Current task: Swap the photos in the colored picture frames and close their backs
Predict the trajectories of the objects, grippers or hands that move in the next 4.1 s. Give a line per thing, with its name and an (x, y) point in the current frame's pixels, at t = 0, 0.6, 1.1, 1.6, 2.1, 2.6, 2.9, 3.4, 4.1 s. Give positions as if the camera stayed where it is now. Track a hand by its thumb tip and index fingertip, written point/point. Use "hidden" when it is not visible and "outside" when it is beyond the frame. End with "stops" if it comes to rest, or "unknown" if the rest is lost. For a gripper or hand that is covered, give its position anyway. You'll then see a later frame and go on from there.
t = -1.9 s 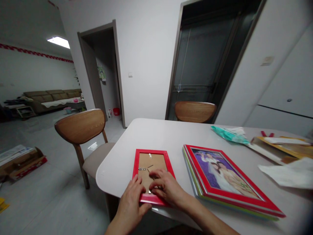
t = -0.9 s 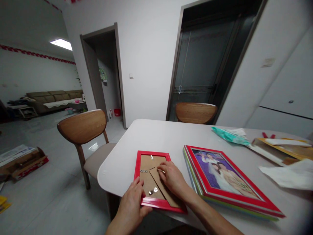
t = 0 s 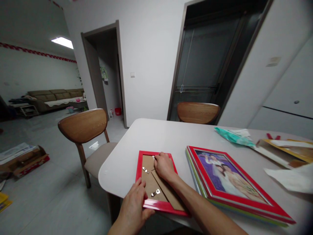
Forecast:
red picture frame: (158, 180) (159, 180) (161, 182) (161, 180) (168, 176) (163, 181) stops
brown frame backing board: (157, 178) (158, 179) (154, 177) (123, 176) (116, 176) stops
wedding photo with white backing paper: hidden hidden (168, 160) (168, 160) (161, 170) (134, 172) (138, 177) (139, 177) (143, 165)
left hand: (150, 211)/(150, 198) (151, 212)/(151, 200) (143, 179)/(139, 168) (111, 176)/(109, 169) (162, 196)/(157, 173) (123, 177)/(120, 165) (123, 187)/(120, 172) (137, 199)/(141, 178) (135, 171)/(137, 167)
right hand: (155, 159)/(154, 160) (158, 180)/(157, 173) (159, 177)/(155, 167) (177, 176)/(174, 164) (175, 162)/(176, 149) (179, 171)/(176, 158) (179, 174)/(176, 162) (158, 175)/(155, 164) (158, 168)/(155, 164)

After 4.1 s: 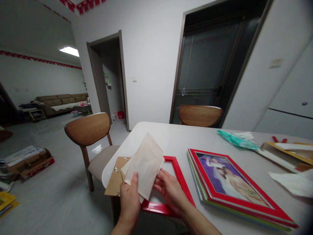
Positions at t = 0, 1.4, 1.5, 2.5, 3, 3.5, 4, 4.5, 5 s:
brown frame backing board: (119, 176) (123, 176) (126, 177) (162, 180) (164, 180) (161, 179) (161, 178) (161, 180) (161, 183)
wedding photo with white backing paper: (144, 166) (161, 181) (162, 181) hidden hidden hidden hidden hidden hidden
left hand: (136, 172)/(138, 168) (133, 203)/(136, 183) (120, 201)/(122, 181) (159, 204)/(158, 189) (159, 204)/(160, 192) (161, 218)/(159, 199) (160, 216)/(156, 204) (159, 219)/(155, 205) (159, 222)/(156, 209)
right hand: (159, 170)/(155, 166) (169, 170)/(169, 164) (164, 173)/(163, 171) (181, 201)/(174, 187) (181, 204)/(174, 189) (173, 199)/(166, 192) (165, 211)/(160, 206) (171, 180)/(171, 176) (176, 181)/(171, 181)

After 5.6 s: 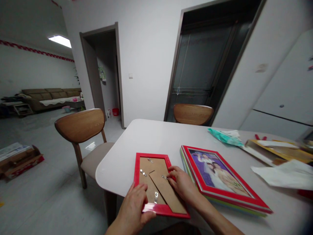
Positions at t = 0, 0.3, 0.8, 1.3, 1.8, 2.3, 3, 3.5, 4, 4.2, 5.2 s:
red picture frame: (156, 183) (156, 181) (155, 181) (155, 181) (155, 180) (155, 181) (157, 163) (217, 163) (220, 168) (201, 161) (159, 137)
wedding photo with white backing paper: hidden hidden hidden hidden hidden hidden hidden (217, 162) (220, 167) (201, 159) (159, 136)
stack of colored picture frames: (216, 175) (216, 175) (216, 175) (216, 175) (216, 175) (216, 175) (216, 175) (216, 175) (215, 178) (197, 170) (156, 140)
left hand: (153, 218)/(150, 204) (152, 215)/(151, 200) (153, 218)/(151, 204) (153, 218)/(151, 204) (152, 216)/(151, 202) (150, 216)/(152, 202) (164, 194)/(152, 177) (212, 183)/(205, 172) (207, 195)/(192, 170) (180, 187)/(174, 162) (148, 138)/(139, 127)
right hand: (170, 177)/(166, 180) (170, 175)/(167, 177) (143, 170)/(142, 174) (144, 168)/(144, 172) (149, 157)/(151, 157) (168, 168)/(165, 163) (168, 171)/(162, 162) (236, 163)/(226, 153) (247, 175)/(234, 167) (221, 172)/(213, 161) (170, 136)/(176, 122)

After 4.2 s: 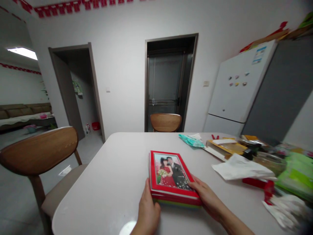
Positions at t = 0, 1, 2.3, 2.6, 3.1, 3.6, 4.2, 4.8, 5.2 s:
red picture frame: (171, 172) (129, 155) (134, 157) (147, 162) (168, 213) (141, 207) (138, 203) stops
brown frame backing board: hidden hidden hidden hidden (214, 223) (142, 205) (133, 203) (132, 202) (128, 204)
wedding photo with white backing paper: (171, 171) (129, 155) (135, 156) (146, 161) hidden hidden hidden hidden hidden
stack of colored picture frames: (170, 183) (132, 155) stops
left hand: (155, 208)/(149, 178) (118, 158)/(109, 147) (123, 171)/(127, 172) unknown
right hand: (187, 181)/(181, 171) (139, 153)/(145, 138) (132, 172)/(131, 167) (135, 188)/(139, 165) (182, 190)/(176, 173) (155, 189)/(150, 182) (147, 189)/(144, 187) (121, 194)/(122, 197) (131, 212)/(127, 207)

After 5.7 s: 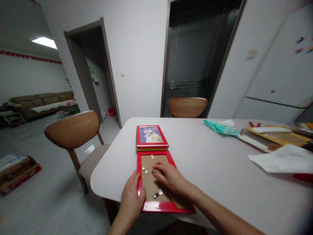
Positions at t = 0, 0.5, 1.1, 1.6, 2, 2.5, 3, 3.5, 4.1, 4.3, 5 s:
red picture frame: (159, 179) (157, 180) (158, 179) (160, 180) (162, 179) (171, 181) (170, 183) stops
brown frame backing board: (158, 178) (156, 178) (158, 179) (139, 173) (118, 179) (111, 183) stops
wedding photo with white backing paper: hidden hidden hidden (163, 177) (163, 177) (164, 174) (136, 181) (138, 185) (130, 163) (147, 169) (168, 179)
left hand: (142, 187)/(140, 172) (142, 187)/(141, 173) (143, 187)/(140, 172) (124, 174)/(127, 170) (106, 183)/(104, 179) (179, 202)/(169, 173) (122, 191)/(116, 178) (127, 205)/(125, 188) (121, 176)/(123, 166) (134, 178)/(136, 168) (159, 209)/(162, 192)
right hand: (155, 173)/(151, 169) (152, 160)/(150, 158) (166, 187)/(161, 176) (160, 176)/(157, 165) (180, 172)/(176, 160) (175, 165)/(174, 149) (183, 172)/(179, 164) (183, 173)/(182, 167) (156, 180)/(150, 178) (161, 170)/(154, 169) (176, 167)/(170, 162)

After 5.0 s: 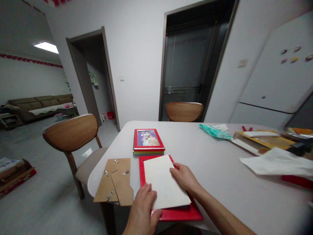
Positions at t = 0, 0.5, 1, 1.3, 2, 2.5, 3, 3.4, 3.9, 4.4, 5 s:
red picture frame: (164, 185) (163, 184) (159, 187) (158, 186) (157, 186) (157, 184) (154, 182) stops
brown frame backing board: (115, 180) (115, 180) (115, 180) (116, 180) (145, 183) (157, 182) (154, 180) stops
wedding photo with white backing paper: (164, 181) (163, 182) (159, 185) (157, 184) (161, 169) hidden hidden hidden hidden hidden hidden
left hand: (155, 210)/(158, 193) (149, 209)/(153, 192) (150, 229)/(152, 197) (115, 210)/(115, 188) (142, 209)/(141, 192) (154, 210)/(154, 196) (157, 220)/(153, 201) (153, 219)/(152, 205) (153, 217)/(151, 198) (152, 216)/(151, 201) (151, 217)/(149, 198)
right hand: (171, 169)/(166, 165) (169, 172)/(172, 167) (167, 176)/(166, 176) (146, 181)/(145, 176) (164, 200)/(154, 185) (174, 201)/(167, 188) (169, 198)/(163, 188) (164, 196)/(158, 187) (157, 210)/(151, 206) (164, 178)/(161, 175) (163, 179)/(159, 175)

